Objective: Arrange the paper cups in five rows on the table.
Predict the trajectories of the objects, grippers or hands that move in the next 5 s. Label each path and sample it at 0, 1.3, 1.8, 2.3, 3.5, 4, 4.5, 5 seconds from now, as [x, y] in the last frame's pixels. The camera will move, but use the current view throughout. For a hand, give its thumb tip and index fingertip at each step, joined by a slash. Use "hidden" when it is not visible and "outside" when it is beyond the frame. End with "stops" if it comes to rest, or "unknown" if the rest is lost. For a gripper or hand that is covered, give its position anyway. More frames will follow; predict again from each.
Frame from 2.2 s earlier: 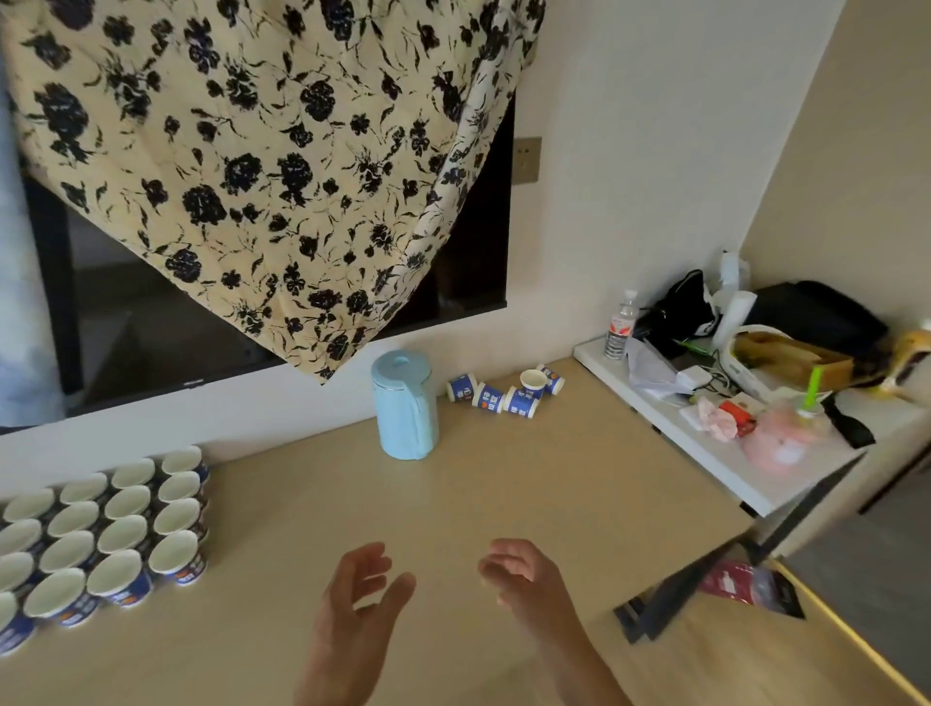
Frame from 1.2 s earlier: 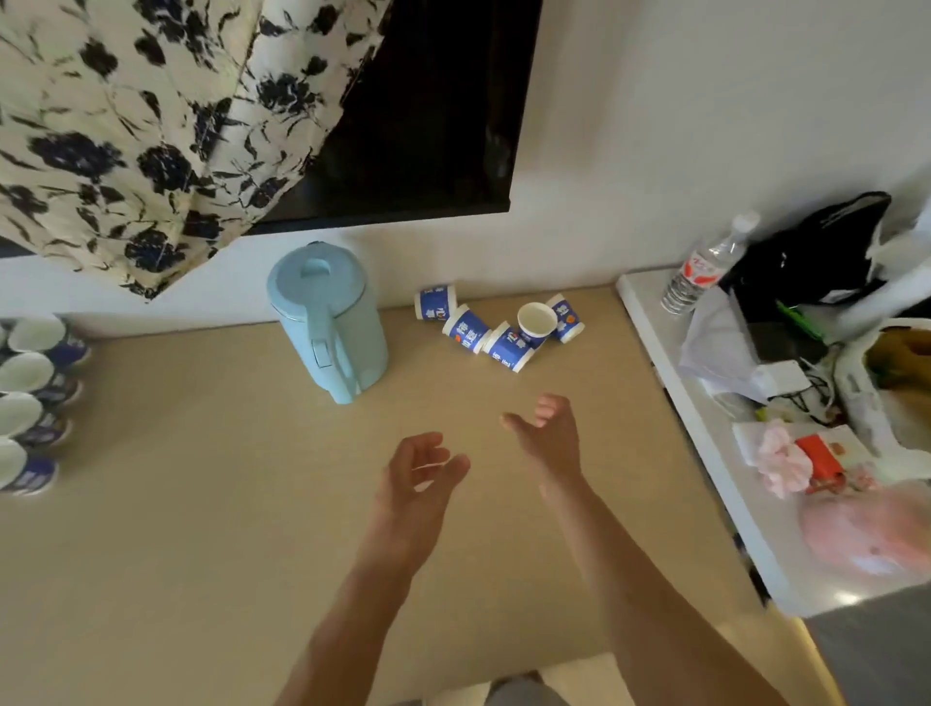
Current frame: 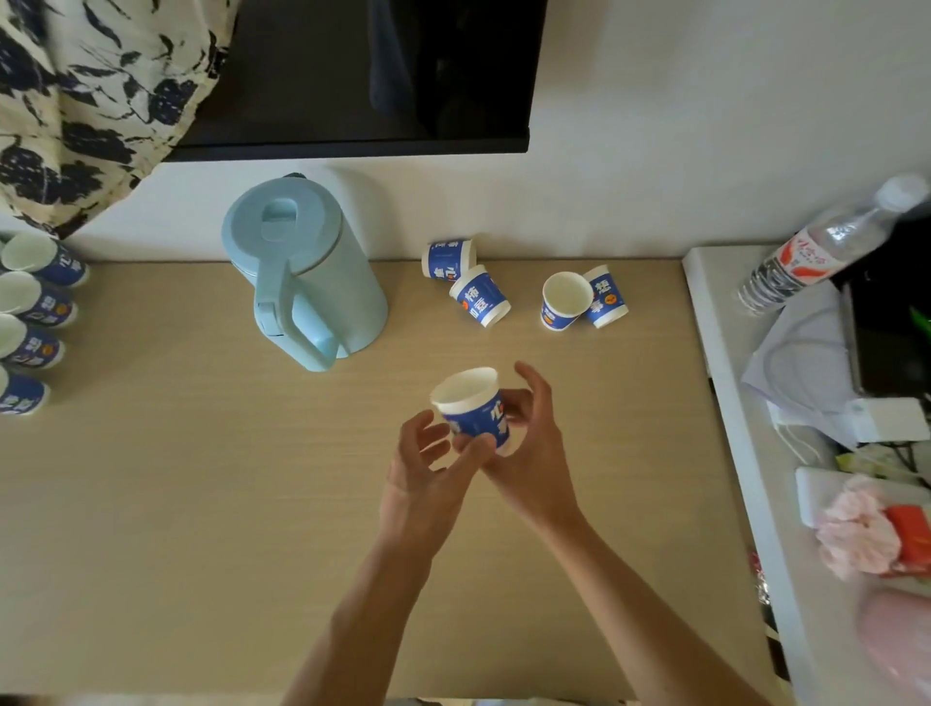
blue and white paper cup: [473, 406] [362, 469] [54, 668] outside outside outside outside outside
blue and white paper cup: [564, 300] [562, 307] [356, 495] outside outside outside outside outside
left hand: [494, 439]/[445, 409] [402, 484]/[369, 454] [151, 648]/[138, 574] outside outside outside outside outside
right hand: [455, 437]/[513, 367] [535, 314]/[577, 304] [333, 516]/[380, 462] outside outside outside outside outside

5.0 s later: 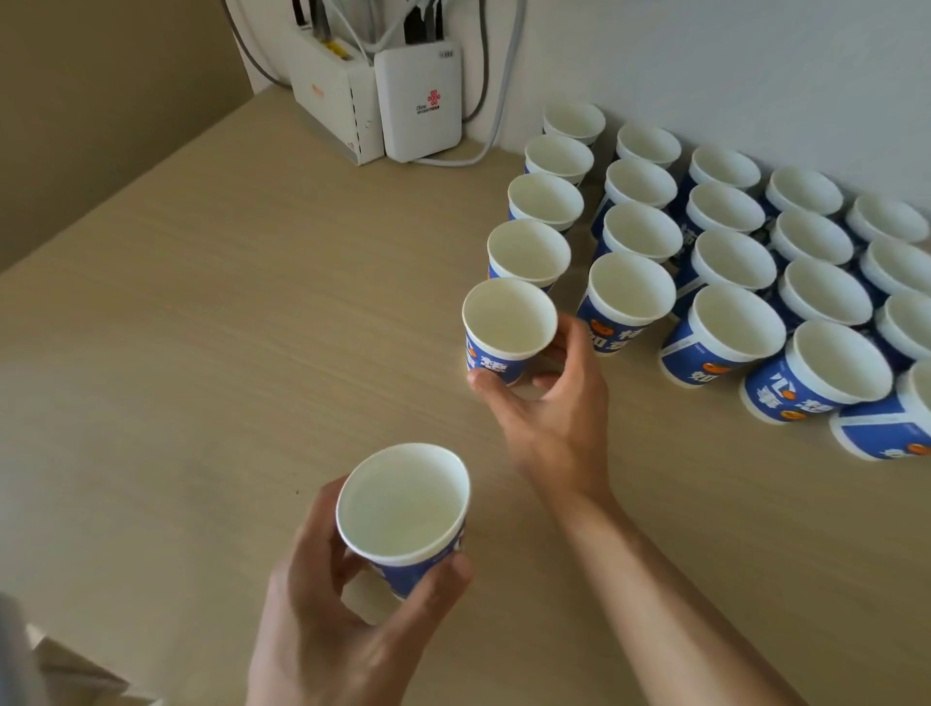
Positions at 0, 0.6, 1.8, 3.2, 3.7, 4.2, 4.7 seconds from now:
blue and white paper cup: [404, 517] [590, 467] [622, 372] [630, 376] stops
left hand: [473, 606]/[429, 481] [629, 544]/[577, 431] [585, 581]/[518, 459] unknown
right hand: [474, 371]/[527, 321] [558, 579]/[588, 460] [573, 412]/[630, 367] unknown

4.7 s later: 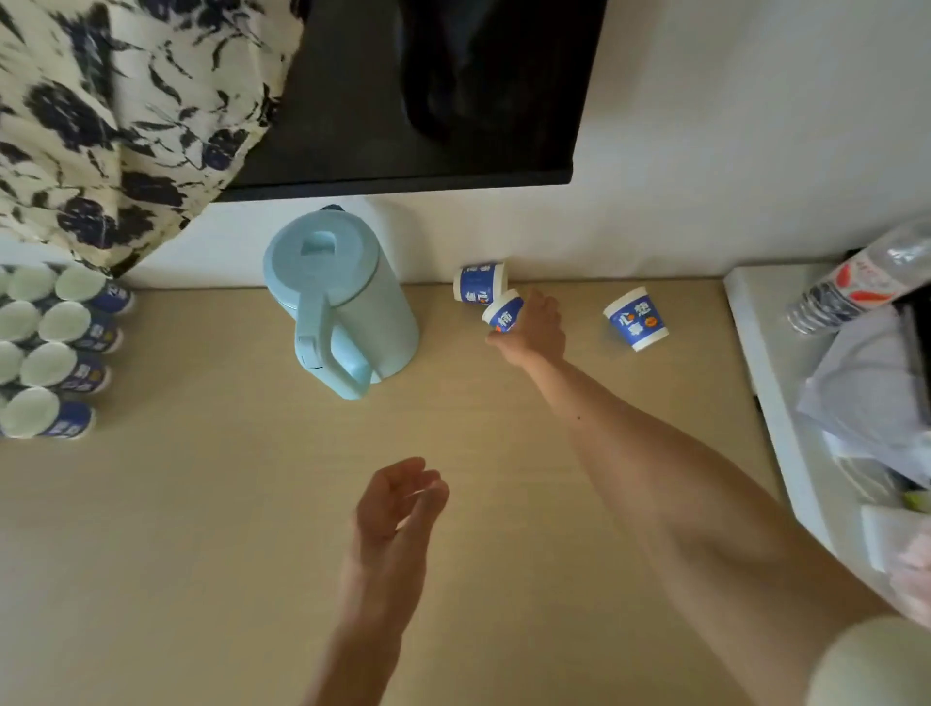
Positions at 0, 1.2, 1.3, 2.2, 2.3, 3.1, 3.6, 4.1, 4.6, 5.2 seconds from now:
blue and white paper cup: [505, 311] [504, 384] [491, 398] outside outside outside outside outside outside outside
blue and white paper cup: [636, 319] [630, 315] [619, 309] [154, 695] outside outside outside outside outside outside
left hand: [447, 483]/[432, 465] [543, 390]/[498, 373] [530, 407]/[484, 386] outside outside outside outside outside outside outside
right hand: [493, 338]/[527, 304] [612, 307]/[656, 263] [607, 322]/[643, 287] outside/[169, 621] outside/[58, 688] outside outside outside outside outside

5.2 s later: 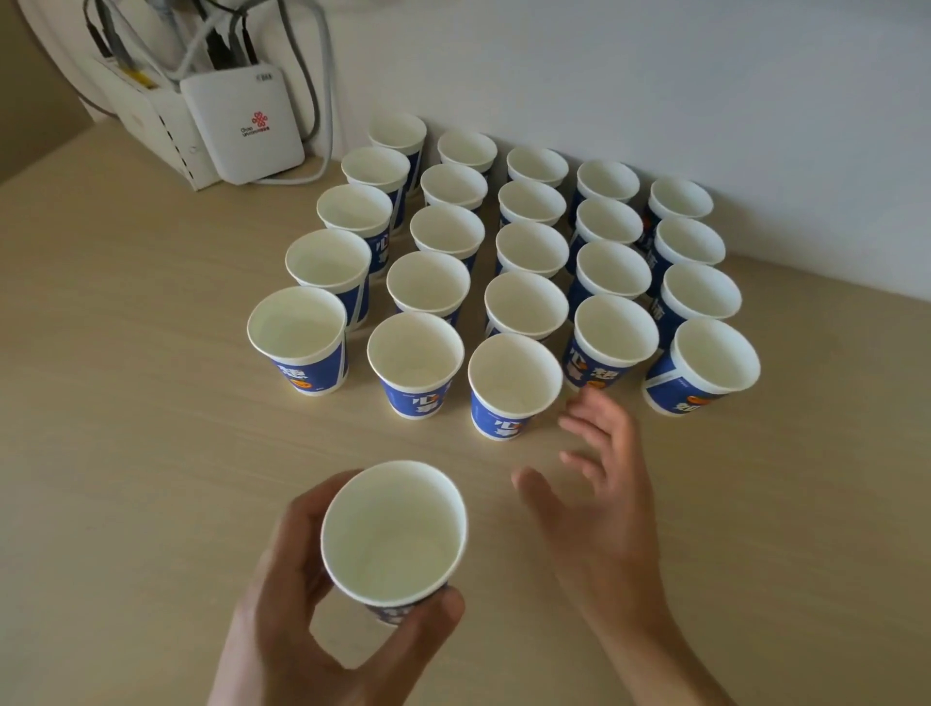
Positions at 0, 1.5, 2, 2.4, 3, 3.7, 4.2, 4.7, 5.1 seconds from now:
blue and white paper cup: [394, 540] [613, 415] [601, 415] stops
left hand: [460, 656]/[416, 494] outside/[520, 525] unknown
right hand: [514, 474]/[567, 394] [572, 467]/[621, 403] outside unknown

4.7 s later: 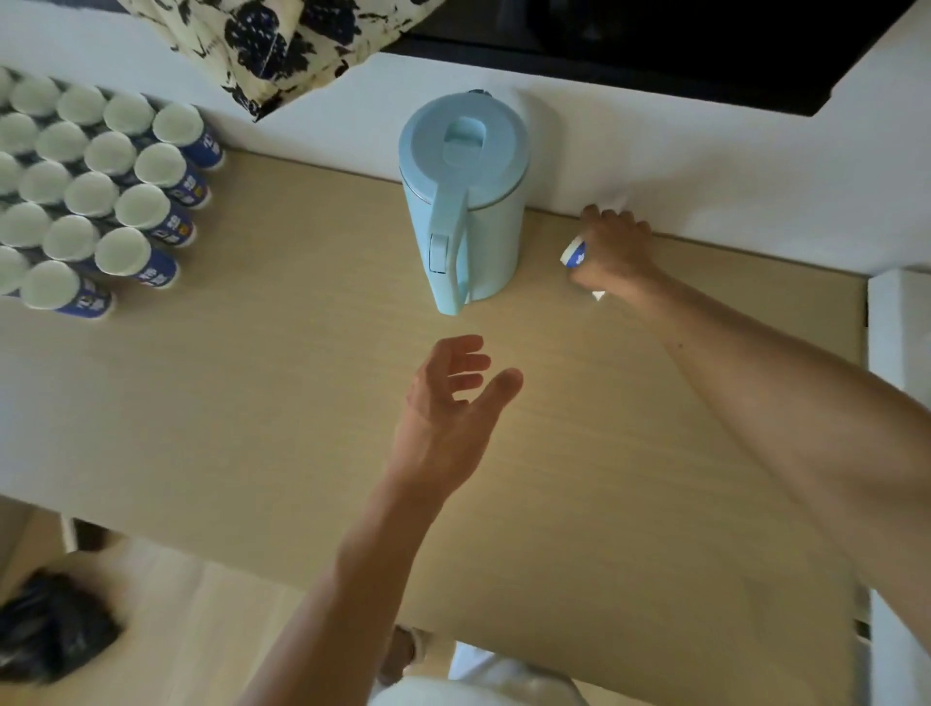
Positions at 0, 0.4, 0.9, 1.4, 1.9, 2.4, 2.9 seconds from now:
blue and white paper cup: [579, 259] [524, 309] [3, 516] outside [49, 346] [117, 317] [127, 303]
left hand: [513, 370]/[485, 341] [475, 353]/[438, 334] [0, 550]/[30, 463] outside outside outside outside
right hand: [585, 269]/[594, 220] [526, 317]/[544, 285] [16, 575]/[100, 443] outside [42, 379]/[77, 338] [111, 342]/[140, 313] [118, 329]/[153, 299]

